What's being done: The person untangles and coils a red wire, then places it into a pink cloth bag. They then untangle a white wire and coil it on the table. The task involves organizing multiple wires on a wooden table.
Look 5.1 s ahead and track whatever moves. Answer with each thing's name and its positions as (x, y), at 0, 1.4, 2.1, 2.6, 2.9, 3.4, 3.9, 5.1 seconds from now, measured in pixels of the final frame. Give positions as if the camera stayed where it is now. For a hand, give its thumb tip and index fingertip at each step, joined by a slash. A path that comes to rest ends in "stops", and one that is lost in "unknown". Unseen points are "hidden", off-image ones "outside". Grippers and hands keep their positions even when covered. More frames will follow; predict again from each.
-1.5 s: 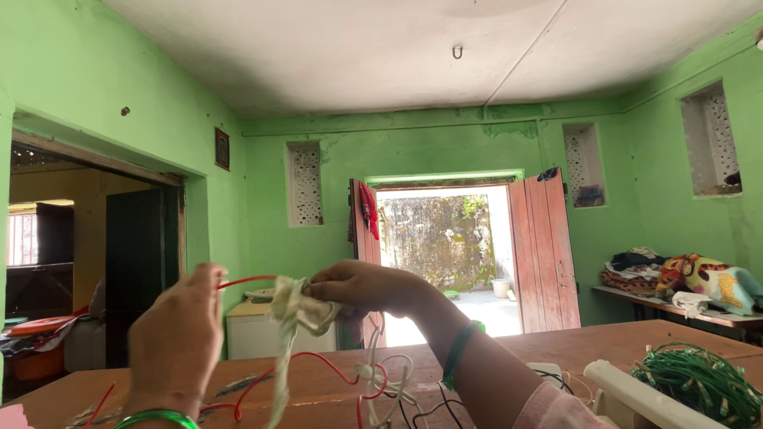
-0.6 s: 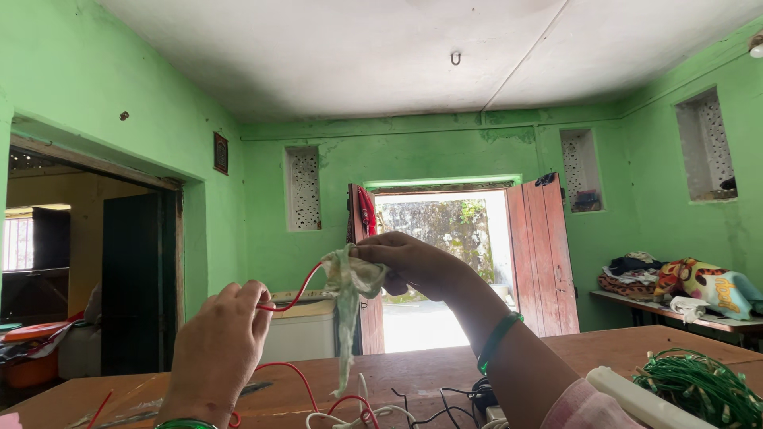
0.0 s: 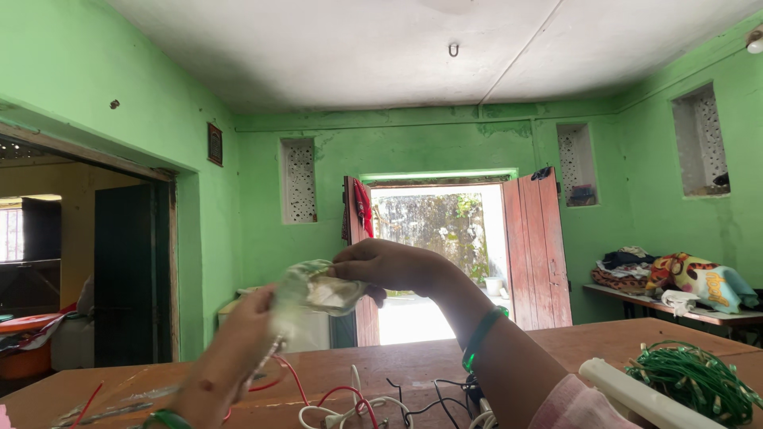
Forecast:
red wire: (280, 361) (244, 304) (241, 270) (270, 257) (290, 281) (241, 264) (213, 289) (254, 259)
pale green and white rag: (316, 294) outside stops
left hand: (295, 286)/(300, 300) (230, 275)/(248, 279) (241, 267)/(241, 273) (263, 267)/(263, 260) (275, 259)/(296, 262) (194, 235)/(212, 214) (183, 253)/(176, 233) (203, 243)/(217, 248)
right hand: (338, 271)/(330, 280) (317, 341)/(325, 357) (253, 292)/(255, 285) (288, 242)/(284, 245) (300, 228)/(296, 232) (254, 275)/(244, 288) (251, 305)/(252, 313) (281, 257)/(269, 265)

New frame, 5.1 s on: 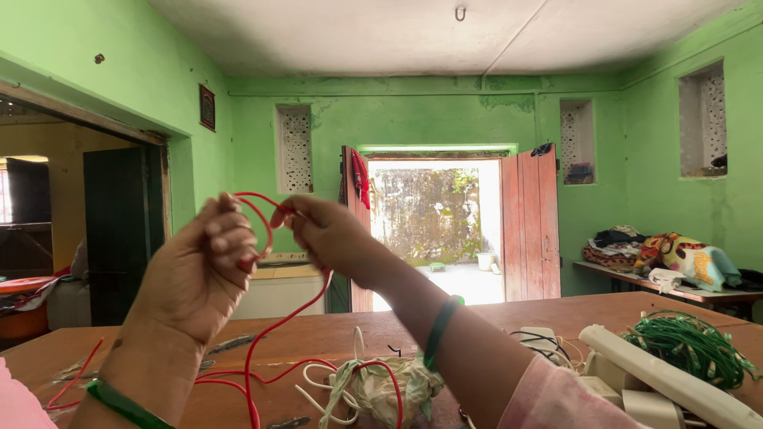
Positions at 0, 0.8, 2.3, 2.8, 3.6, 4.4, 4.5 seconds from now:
red wire: (262, 220) (197, 265) (188, 262) (222, 246) (252, 240) (220, 195) (250, 200)
left hand: (211, 202)/(225, 207) (155, 226)/(132, 213) (123, 231)/(138, 228) (206, 224)/(218, 213) (205, 204)/(233, 215) (211, 159)/(226, 162) (251, 173)/(265, 179)
right hand: (290, 220)/(277, 228) (225, 275)/(223, 289) (241, 297)/(237, 311) (245, 243)/(242, 255) (273, 220)/(268, 229) (268, 238)/(262, 242) (276, 217)/(275, 222)

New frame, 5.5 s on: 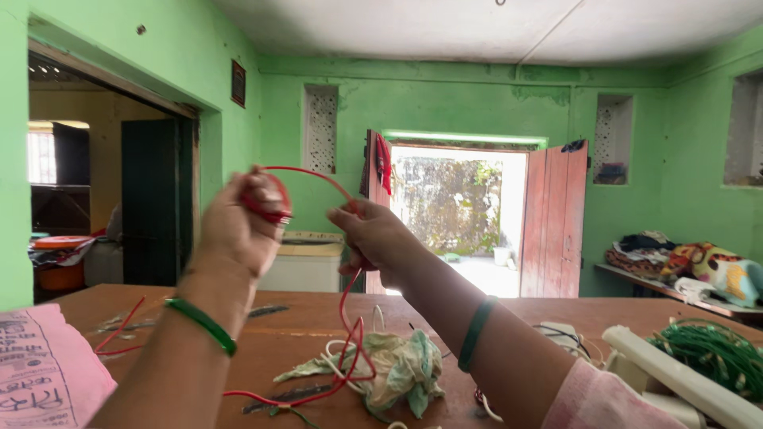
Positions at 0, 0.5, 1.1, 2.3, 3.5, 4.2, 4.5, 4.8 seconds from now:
red wire: (272, 200) (237, 212) (324, 221) (235, 195) (266, 205) (259, 210) (226, 223) (217, 225)
left hand: (237, 170)/(257, 169) (199, 185)/(220, 184) (315, 182)/(353, 210) (228, 175)/(231, 172) (236, 161)/(236, 186) (216, 169)/(242, 189) (177, 176)/(206, 183) (166, 180)/(200, 183)
right hand: (336, 214)/(334, 221) (304, 268)/(303, 277) (350, 192)/(364, 194) (295, 254)/(286, 267) (338, 222)/(346, 223) (333, 241)/(320, 247) (334, 273)/(331, 282) (334, 279)/(330, 289)

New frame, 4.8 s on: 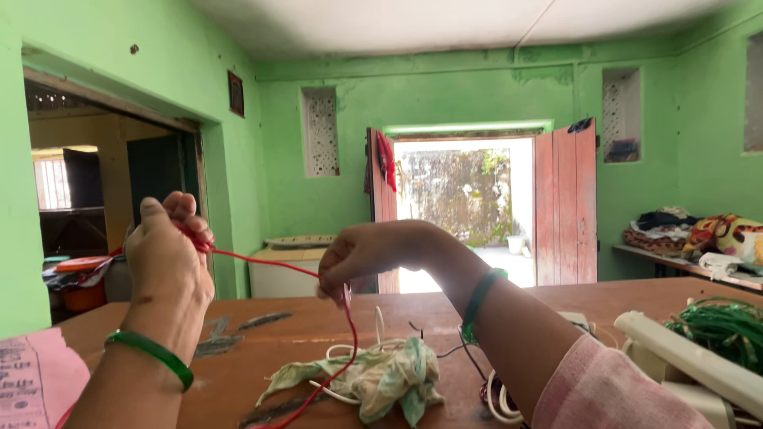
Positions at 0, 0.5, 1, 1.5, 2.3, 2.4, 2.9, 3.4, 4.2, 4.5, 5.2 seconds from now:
red wire: (198, 242) (269, 240) (300, 233) (226, 231) (282, 235) (286, 246) (291, 265) (278, 226) (235, 203) (176, 221) (278, 241)
left hand: (144, 200)/(180, 200) (240, 200)/(270, 211) (270, 195)/(294, 208) (179, 195)/(214, 196) (277, 211)/(294, 229) (293, 208)/(305, 245) (283, 198)/(288, 250) (258, 179)/(260, 204) (182, 165)/(217, 164) (118, 192)/(142, 186) (273, 200)/(299, 219)
right hand: (323, 288)/(321, 299) (362, 289)/(339, 290) (314, 237)/(304, 240) (278, 268)/(272, 289) (296, 234)/(295, 245) (299, 229)/(312, 238) (296, 217)/(331, 258) (291, 219)/(314, 242) (279, 252)/(275, 250) (251, 289)/(251, 291) (287, 215)/(313, 212)

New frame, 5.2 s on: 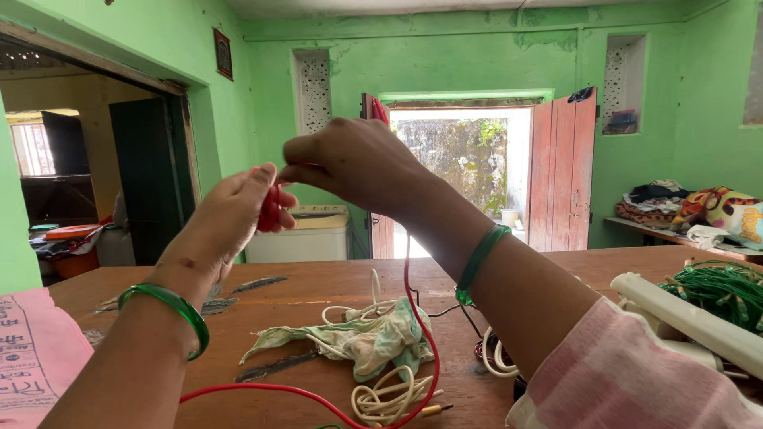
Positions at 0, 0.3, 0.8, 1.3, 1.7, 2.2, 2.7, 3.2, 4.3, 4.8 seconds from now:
red wire: (271, 205) (292, 221) (246, 162) (205, 172) (222, 167) (292, 212) (274, 180) (204, 177) (295, 215) (287, 196)
coiled white cable: (391, 398) (391, 388) (371, 345) (380, 359) stops
left hand: (265, 162)/(293, 184) (301, 167)/(314, 215) (204, 115)/(230, 134) (169, 139)/(185, 142) (257, 162)/(240, 175) (296, 164)/(309, 208) (249, 129)/(286, 149) (184, 143)/(198, 149) (294, 175)/(304, 202) (274, 151)/(288, 176)
right hand: (281, 175)/(308, 174) (305, 183)/(325, 175) (322, 164)/(324, 164) (292, 213)/(285, 217) (281, 222)/(279, 224) (316, 168)/(323, 160) (323, 156)/(316, 165) (262, 221)/(268, 236) (325, 187)/(320, 184) (295, 181)/(293, 181)

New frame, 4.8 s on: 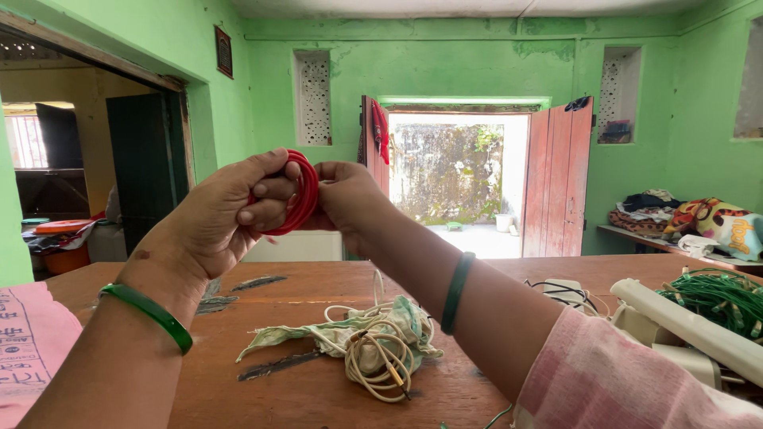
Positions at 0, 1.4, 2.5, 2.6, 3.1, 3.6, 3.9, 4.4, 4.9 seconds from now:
red wire: (290, 194) (273, 182) (281, 184) (285, 191) (272, 202) (270, 208) (265, 214) (265, 224) (261, 232)
left hand: (278, 149)/(292, 174) (279, 149)/(272, 166) (281, 161)/(282, 179) (281, 165)/(285, 185) (271, 170)/(281, 181) (266, 174)/(277, 185) (263, 176)/(275, 185) (254, 186)/(266, 199) (254, 196)/(257, 217)
right hand: (297, 180)/(295, 180) (291, 172)/(277, 174) (283, 172)/(311, 120) (291, 179)/(284, 129) (268, 201)/(248, 141) (266, 201)/(242, 147) (265, 206)/(235, 160) (256, 213)/(222, 195) (279, 174)/(285, 132)

